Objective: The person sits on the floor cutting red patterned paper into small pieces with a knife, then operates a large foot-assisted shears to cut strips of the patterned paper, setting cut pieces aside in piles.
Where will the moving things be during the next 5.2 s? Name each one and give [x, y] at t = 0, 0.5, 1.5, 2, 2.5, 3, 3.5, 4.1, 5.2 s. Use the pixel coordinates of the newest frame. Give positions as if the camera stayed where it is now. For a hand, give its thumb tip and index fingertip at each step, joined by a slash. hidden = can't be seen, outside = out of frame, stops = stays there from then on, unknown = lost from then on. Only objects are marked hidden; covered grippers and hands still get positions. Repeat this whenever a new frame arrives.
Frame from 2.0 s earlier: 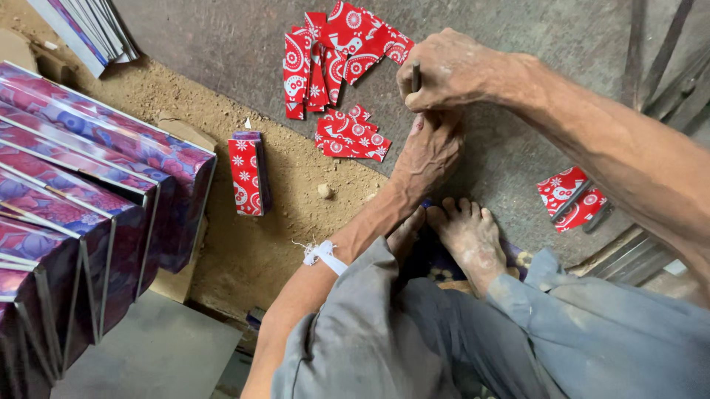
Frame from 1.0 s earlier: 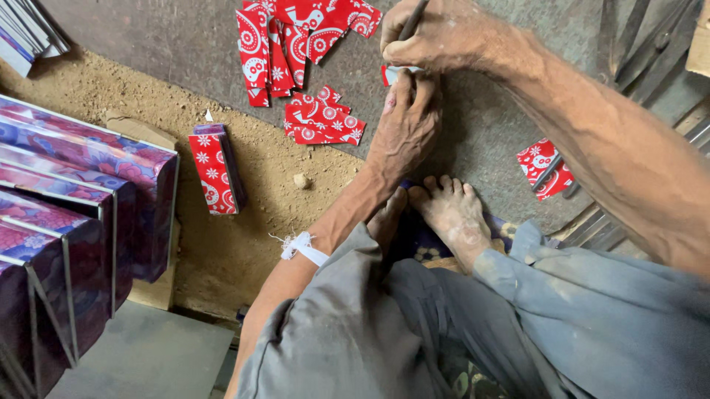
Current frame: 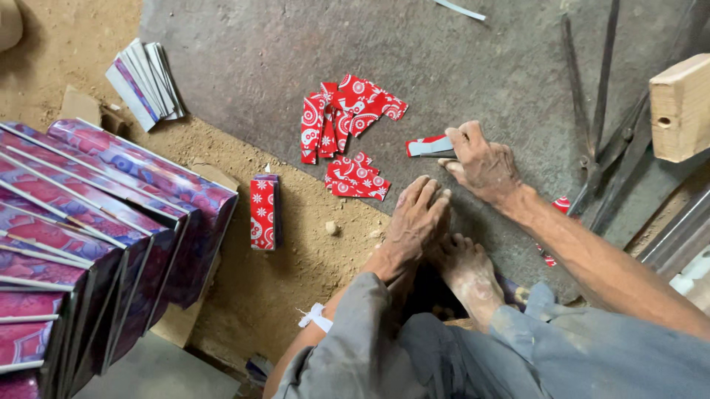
dark metal scribing tool: [442, 154] [445, 149] [450, 168] [462, 161] [465, 160] [441, 143] [444, 134] [442, 136] [435, 139]
pale grey curved template: [430, 146] [433, 150] [429, 169] [438, 163] [439, 164] [423, 153] [432, 140] [428, 143] [422, 140]
red patterned strip: [428, 144] [432, 149] [371, 177] [371, 177] [371, 177] hidden hidden hidden hidden
red patterned strip: [311, 129] [311, 129] [311, 129] [310, 119] [374, 131] [423, 143] [437, 134] [433, 134] [427, 132]
left hand: [438, 216]/[445, 189] [419, 188]/[409, 165] [353, 194]/[362, 207] [314, 139]/[300, 144] [353, 150]/[351, 141] [400, 147]/[402, 144] [415, 147]/[412, 133] [413, 152]/[415, 136] [423, 172]/[429, 144]
right hand: [446, 164]/[451, 136] [444, 161]/[447, 141] [440, 181]/[444, 178] [450, 175]/[452, 168] [458, 176]/[452, 163] [442, 165]/[445, 140] [448, 148]/[450, 130] [449, 149]/[445, 132] [445, 151]/[444, 133]

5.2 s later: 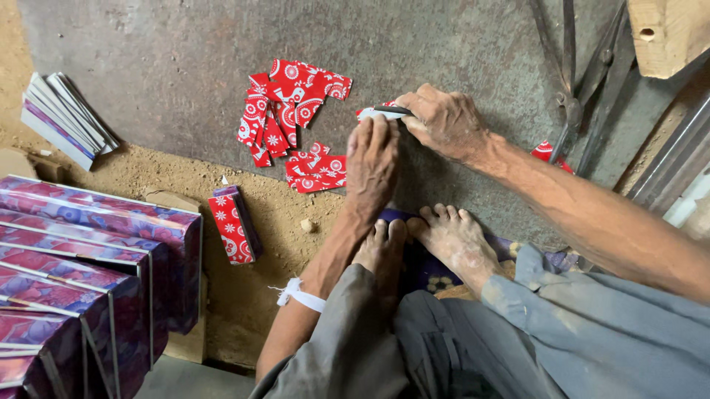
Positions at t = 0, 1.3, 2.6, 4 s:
dark metal scribing tool: [394, 110] [426, 75] [454, 152] [359, 91]
left hand: [390, 148]/[389, 117] [411, 147]/[400, 112] [406, 147]/[399, 110] [417, 155]/[414, 127]
right hand: [407, 121]/[402, 102] [397, 90]/[397, 90] [424, 129]/[423, 126] [361, 114]/[361, 109]

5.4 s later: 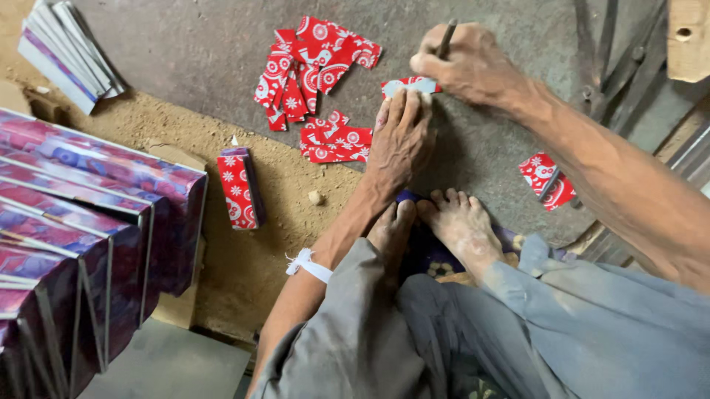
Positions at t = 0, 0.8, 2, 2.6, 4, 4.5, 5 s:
dark metal scribing tool: [445, 41] [422, 89] [338, 159] [376, 123] [379, 123] [396, 118] [422, 83]
small bunch of red patterned strips: [333, 140] [344, 143] [277, 193] [287, 188] [302, 182] [313, 179] [324, 172]
left hand: [430, 132]/[426, 99] [340, 155]/[325, 141] [280, 198]/[281, 198] [289, 193]/[289, 192] [305, 185]/[308, 185] [311, 184]/[317, 185] [320, 184]/[324, 180]
right hand: [420, 62]/[431, 62] [423, 105]/[430, 92] [355, 167]/[354, 148] [376, 142]/[379, 134] [382, 136]/[385, 126] [395, 132]/[396, 115] [422, 108]/[427, 77]

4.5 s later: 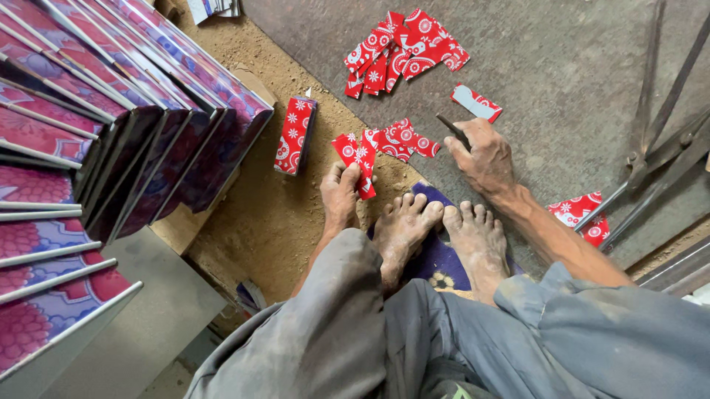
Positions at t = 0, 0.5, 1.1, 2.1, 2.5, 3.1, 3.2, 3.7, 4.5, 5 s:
dark metal scribing tool: [454, 131] [489, 107] [491, 110] [492, 103] [493, 104] [435, 140] [439, 134] [542, 80] [518, 109] [502, 118]
pale grey curved template: [474, 103] [473, 103] [474, 104] [537, 83] [537, 83] [537, 83] [537, 83] [537, 85] [511, 110] [482, 125]
red patterned strip: [478, 102] [476, 103] [473, 104] [475, 106] [469, 113] [417, 153] [417, 153] [398, 135] [388, 140] [388, 140]
small bunch of red patterned strips: [357, 161] [371, 158] [378, 157] [386, 159] [352, 144] [407, 155] [409, 154] [398, 137] [384, 135] [384, 135]
red patterned strip: hidden hidden hidden [357, 82] [357, 82] [357, 82] [357, 82] [357, 82] [363, 62] [471, 119]
left hand: [354, 165]/[358, 169] [362, 167]/[366, 166] [371, 167]/[374, 164] [373, 168]/[381, 163] [345, 158]/[347, 152] [396, 167]/[401, 151] [404, 165]/[408, 152] [384, 147]/[388, 124] [354, 66]/[343, 64] [452, 113]/[454, 110]
right hand: [449, 142]/[455, 129] [480, 129]/[495, 104] [484, 126]/[497, 122] [487, 123]/[504, 110] [487, 127]/[499, 121] [429, 163]/[429, 152] [431, 161]/[432, 149] [516, 101]/[544, 84] [512, 125]/[527, 111] [502, 134]/[501, 124]

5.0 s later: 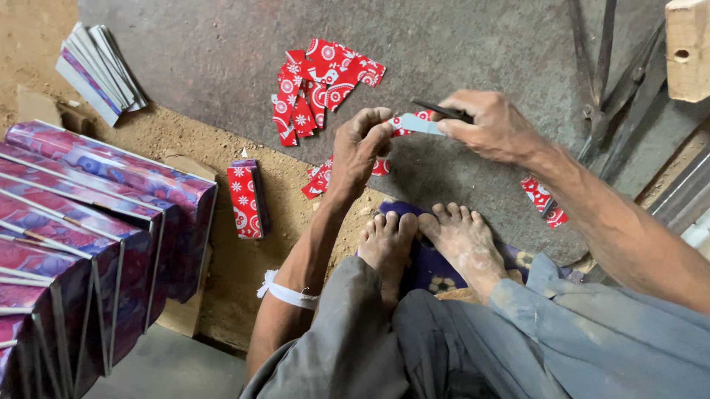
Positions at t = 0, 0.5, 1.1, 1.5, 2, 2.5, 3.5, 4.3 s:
dark metal scribing tool: [439, 110] [416, 106] [434, 90] [427, 86] [428, 85] [424, 88] [476, 79] [457, 66]
pale grey curved template: [422, 124] [408, 119] [416, 99] [414, 99] [413, 99] [411, 99] [407, 95] [404, 99]
red patterned strip: [408, 122] [407, 121] [414, 100] [411, 99] [412, 95] [403, 96] stops
left hand: [387, 123]/[390, 115] [387, 122]/[390, 116] [400, 119]/[400, 91] [401, 116]/[394, 95] [398, 115]/[394, 97] [390, 117]/[391, 107] [417, 131]/[412, 97] [429, 137]/[422, 103]
right hand: [444, 127]/[441, 115] [431, 119]/[426, 101] [433, 108]/[434, 82] [431, 104]/[435, 85] [432, 103]/[437, 84] [430, 104]/[435, 88] [457, 85]/[454, 80] [421, 73]/[423, 79]

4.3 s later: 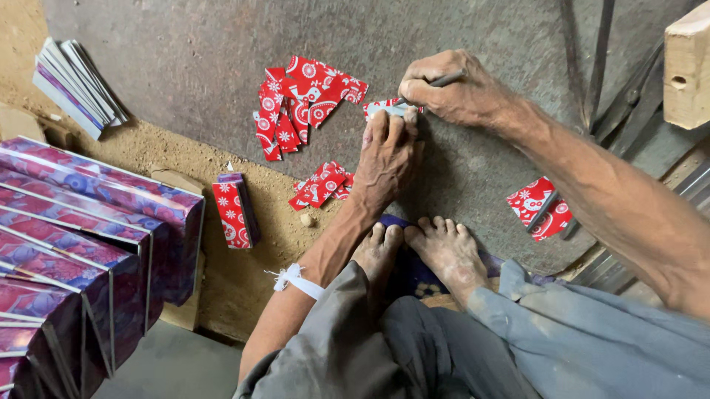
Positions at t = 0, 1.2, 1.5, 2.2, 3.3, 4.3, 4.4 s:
dark metal scribing tool: [444, 81] [459, 150] [473, 81] [366, 95] [369, 75] [418, 69] [435, 69]
left hand: [417, 146]/[410, 112] [408, 145]/[405, 114] [416, 145]/[406, 107] [420, 162]/[422, 138] [424, 157]/[417, 128] [416, 151]/[409, 134] [410, 142]/[404, 110]
right hand: [406, 89]/[409, 92] [434, 131]/[432, 126] [439, 93]/[438, 82] [374, 117]/[372, 110] [371, 100]/[368, 97] [399, 89]/[405, 84] [407, 77]/[417, 74]

